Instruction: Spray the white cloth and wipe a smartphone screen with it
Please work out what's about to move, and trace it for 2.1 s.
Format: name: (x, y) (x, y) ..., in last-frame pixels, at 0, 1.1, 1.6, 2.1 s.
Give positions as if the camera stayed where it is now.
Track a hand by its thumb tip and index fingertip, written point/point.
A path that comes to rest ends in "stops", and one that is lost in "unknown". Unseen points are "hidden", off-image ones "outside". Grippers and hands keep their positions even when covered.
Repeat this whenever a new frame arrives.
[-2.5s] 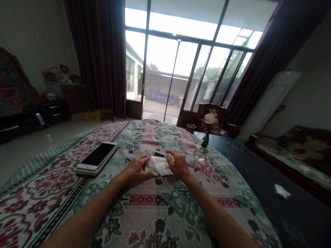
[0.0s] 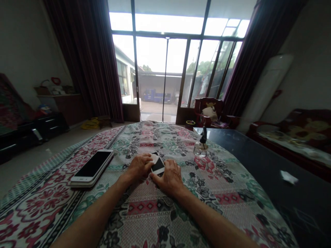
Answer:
white cloth: (154, 159) (156, 165) (157, 151) (157, 164)
left hand: (153, 162)/(154, 165) (152, 168)/(157, 170) (154, 152)/(158, 153) (150, 170)/(158, 173)

